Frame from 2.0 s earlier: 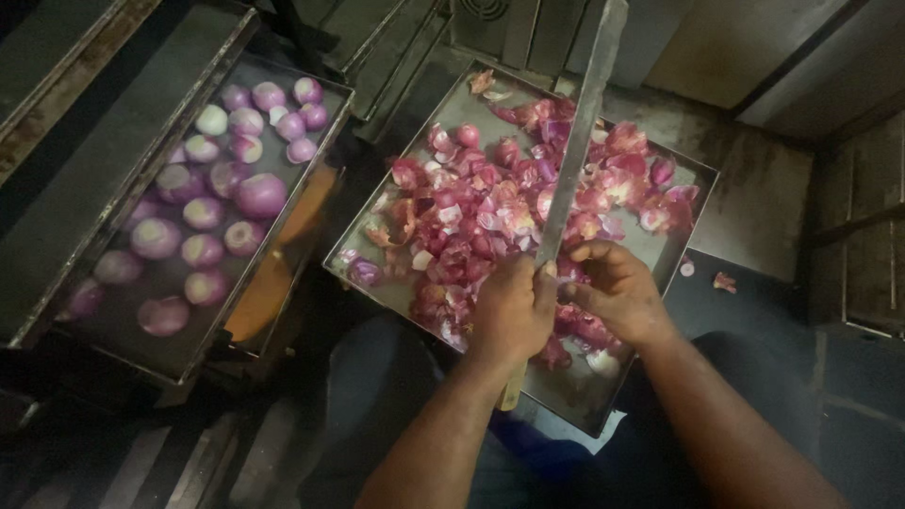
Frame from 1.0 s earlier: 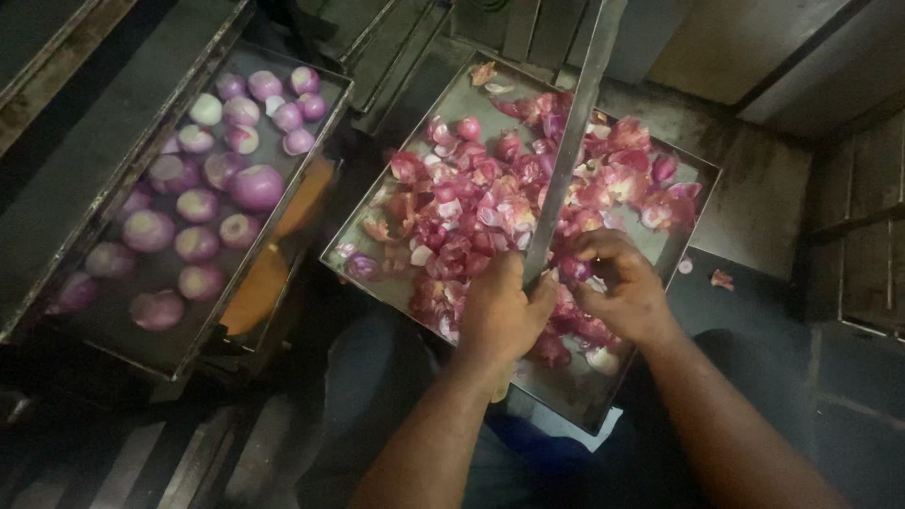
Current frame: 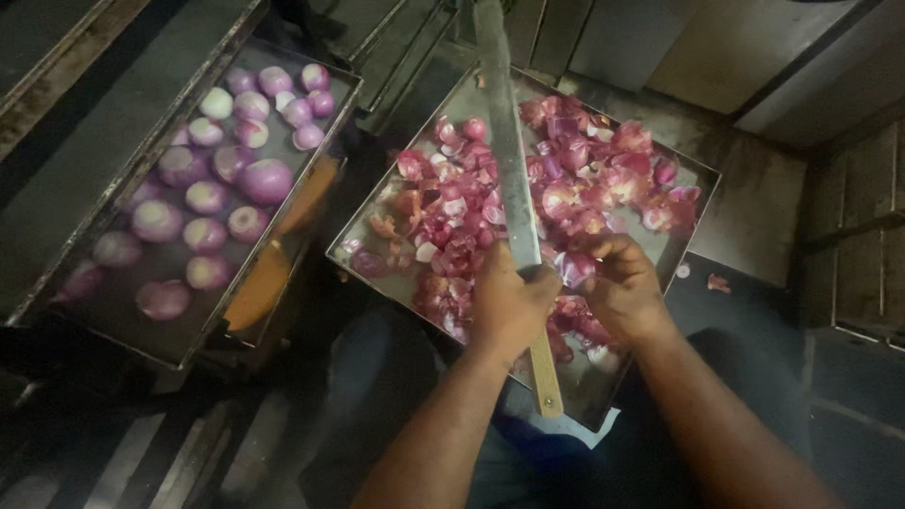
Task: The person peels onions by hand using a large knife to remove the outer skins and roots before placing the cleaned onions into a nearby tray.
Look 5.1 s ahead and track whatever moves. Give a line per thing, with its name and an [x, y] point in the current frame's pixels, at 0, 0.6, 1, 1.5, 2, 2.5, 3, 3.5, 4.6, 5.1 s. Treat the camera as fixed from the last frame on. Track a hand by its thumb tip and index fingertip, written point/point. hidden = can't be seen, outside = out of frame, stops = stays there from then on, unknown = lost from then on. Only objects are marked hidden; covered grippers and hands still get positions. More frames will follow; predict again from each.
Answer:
long knife with wooden handle: [516, 198] [563, 217] [521, 212] [518, 192] [478, 181] [604, 205] [550, 211] [596, 234] [631, 250] [555, 206]
small red onion: [577, 267] [577, 275] [588, 263] [583, 273] [613, 264] [598, 253] [609, 255] [623, 258] [629, 265] [608, 241]
left hand: [549, 273]/[537, 262] [555, 283]/[537, 252] [548, 278]/[530, 253] [547, 266]/[524, 241] [506, 248]/[486, 231] [571, 277]/[560, 267] [546, 258]/[543, 269] [587, 278]/[591, 289] [614, 303]/[597, 314] [560, 272]/[545, 273]
right hand: [584, 284]/[595, 253] [585, 291]/[575, 269] [598, 284]/[604, 249] [588, 271]/[583, 250] [643, 251]/[605, 228] [603, 259]/[600, 228] [632, 250]/[604, 236] [631, 230]/[597, 230] [633, 240]/[609, 245] [629, 228]/[591, 221]

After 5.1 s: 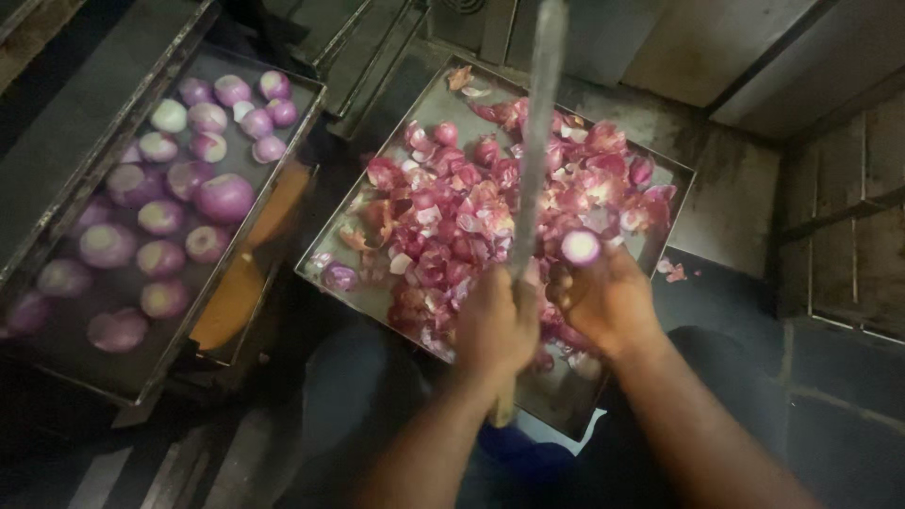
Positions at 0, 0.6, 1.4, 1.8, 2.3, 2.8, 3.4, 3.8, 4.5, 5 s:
long knife with wooden handle: [527, 212] [550, 193] [473, 228] [570, 212] [479, 258] [504, 368] [476, 239] [465, 234] [418, 211] [394, 216]
small red onion: [581, 249] [560, 260] [571, 262] [564, 260] [526, 235] [320, 139] [247, 142] stops
pile of onion peels: [496, 219] [496, 219] [496, 219] [496, 219] [496, 219] [496, 219] [496, 219] [520, 212] [513, 216] [504, 219]
left hand: [534, 280]/[520, 281] [533, 278]/[520, 254] [507, 256]/[485, 252] [540, 283]/[529, 283] [496, 253]/[492, 245] [514, 266]/[509, 254] [484, 262]/[483, 248] [485, 261]/[475, 268] [447, 238]/[437, 240] [428, 241]/[412, 238]
right hand: [603, 233]/[565, 226] [549, 280]/[554, 242] [581, 270]/[571, 243] [558, 274]/[568, 240] [525, 247]/[526, 223] [317, 132]/[313, 116] [571, 308]/[565, 289] [550, 249]/[550, 233] [594, 194]/[589, 187] [520, 284]/[508, 287]

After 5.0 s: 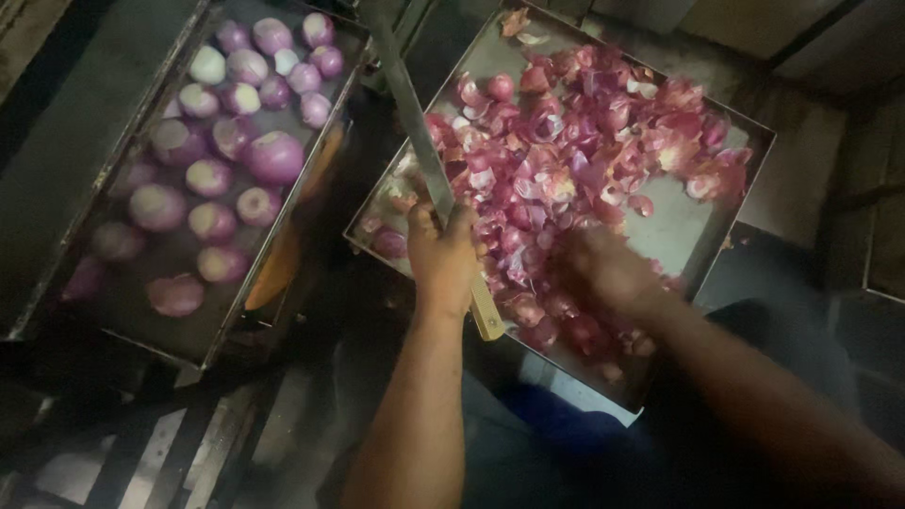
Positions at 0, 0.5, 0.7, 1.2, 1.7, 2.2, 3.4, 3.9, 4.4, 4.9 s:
long knife with wooden handle: [434, 177] [445, 175] [442, 174] [399, 163] [432, 148] [449, 186] [634, 145] [642, 169] [589, 119] [526, 111]
small red onion: hidden hidden hidden hidden hidden hidden [621, 201] [644, 180] [594, 204] [612, 162]
pile of onion peels: [566, 184] [570, 185] [580, 186] [566, 191] [581, 184] [567, 187] [566, 145] stops
left hand: [472, 206]/[452, 201] [479, 211]/[467, 206] [476, 219]/[465, 212] [417, 213]/[420, 208] [440, 224]/[436, 210] [454, 226]/[459, 237] [611, 203]/[603, 213] [623, 219]/[602, 235] [625, 199]/[581, 178] [574, 184]/[544, 181]
right hand: [566, 254]/[551, 256] [554, 267]/[546, 240] [606, 203]/[618, 186] [551, 252]/[552, 237] [483, 226]/[489, 225] [602, 189]/[601, 187] [629, 173]/[604, 178] [649, 148]/[623, 168] [611, 174]/[585, 180] [596, 176]/[601, 147]

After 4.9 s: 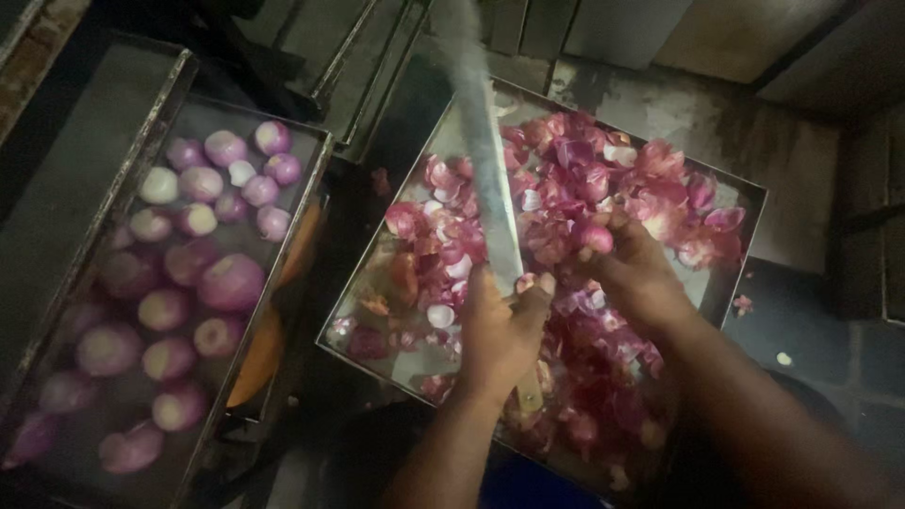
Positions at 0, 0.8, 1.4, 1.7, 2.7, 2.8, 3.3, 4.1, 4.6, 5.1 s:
long knife with wooden handle: [493, 205] [567, 208] [540, 212] [573, 222] [523, 209] [562, 222] [521, 205] [514, 204] [494, 201] [542, 221]
small red onion: [594, 239] [586, 244] [581, 228] [588, 225] [568, 267] [569, 266] [565, 272] [563, 275] [566, 269] [578, 234]
left hand: [554, 282]/[522, 276] [563, 287]/[553, 287] [555, 291]/[534, 282] [573, 308]/[560, 299] [532, 269]/[526, 276] [550, 282]/[541, 281] [546, 277]/[523, 280] [527, 264]/[521, 272] [519, 267]/[503, 263] [551, 285]/[540, 276]
right hand: [579, 255]/[580, 223] [603, 233]/[577, 220] [579, 247]/[583, 211] [583, 241]/[591, 211] [578, 267]/[565, 247] [576, 263]/[566, 246] [575, 274]/[563, 248] [576, 273]/[557, 252] [580, 274]/[563, 243] [575, 254]/[578, 222]

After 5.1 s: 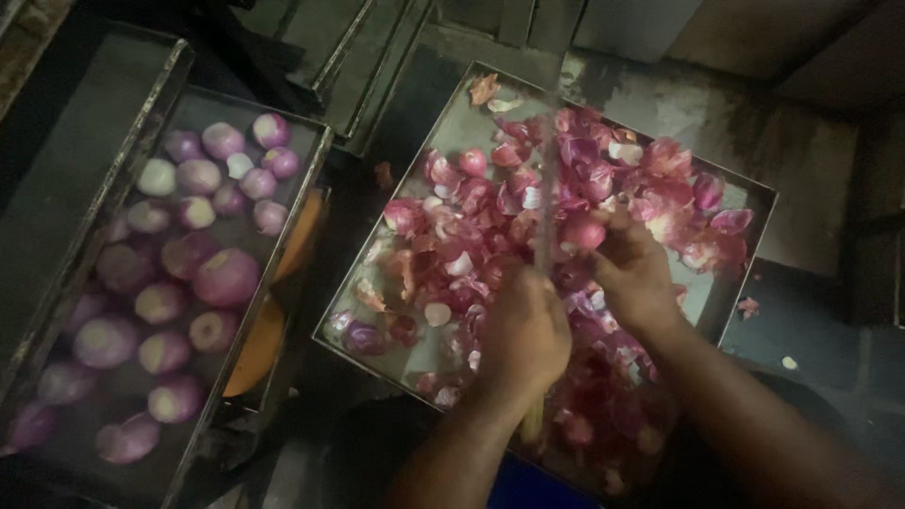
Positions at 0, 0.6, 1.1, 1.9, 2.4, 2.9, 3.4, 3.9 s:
long knife with wooden handle: [546, 219] [530, 203] [497, 234] [558, 205] stops
small red onion: [583, 233] [582, 236] [582, 251] [586, 246] [576, 272] stops
left hand: [553, 285]/[542, 276] [545, 274]/[529, 270] [524, 263]/[505, 258] [556, 267]/[549, 257] [547, 267]/[541, 271] [554, 276]/[531, 272] stops
right hand: [578, 253]/[582, 221] [576, 253]/[588, 216] [589, 265]/[581, 234] [588, 259]/[586, 227] [587, 275]/[564, 254] [582, 279]/[567, 255] stops

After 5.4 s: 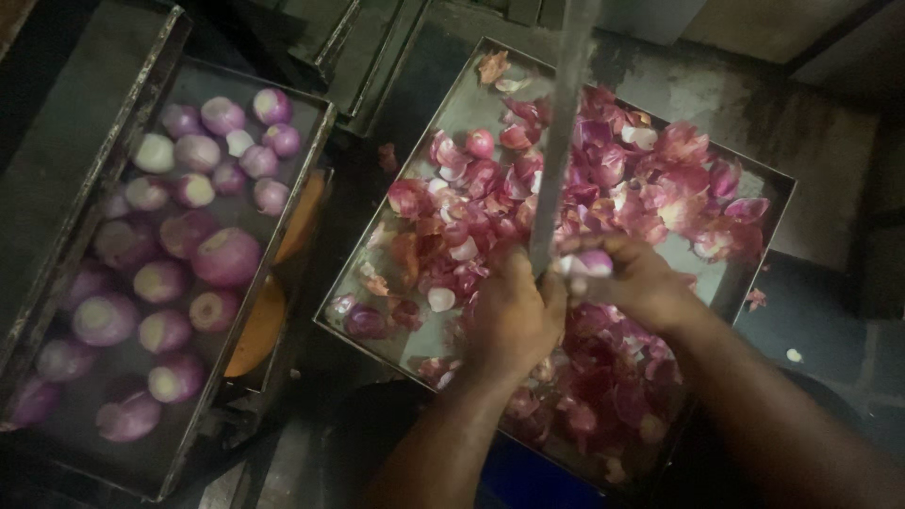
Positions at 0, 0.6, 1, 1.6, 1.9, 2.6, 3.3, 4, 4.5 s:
long knife with wooden handle: [552, 187] [497, 190] [473, 191] [566, 196] [592, 200] [546, 193] [547, 194] [546, 194] [582, 200]
small red onion: [591, 264] [601, 238] [577, 260] [588, 236] [583, 253] [577, 263] stops
left hand: [555, 272]/[530, 258] [534, 262]/[507, 254] [517, 253]/[491, 245] [556, 254]/[546, 248] [562, 264]/[550, 262] [548, 254]/[536, 257] [571, 260]/[550, 251] [554, 259]/[534, 254] [562, 272]/[543, 261]
right hand: [575, 277]/[566, 254] [628, 219]/[618, 220] [590, 244]/[574, 243] [581, 253]/[586, 223] [581, 264]/[575, 237] [582, 274]/[573, 246] [590, 271]/[580, 239] [582, 269]/[579, 242] [575, 278]/[578, 246]

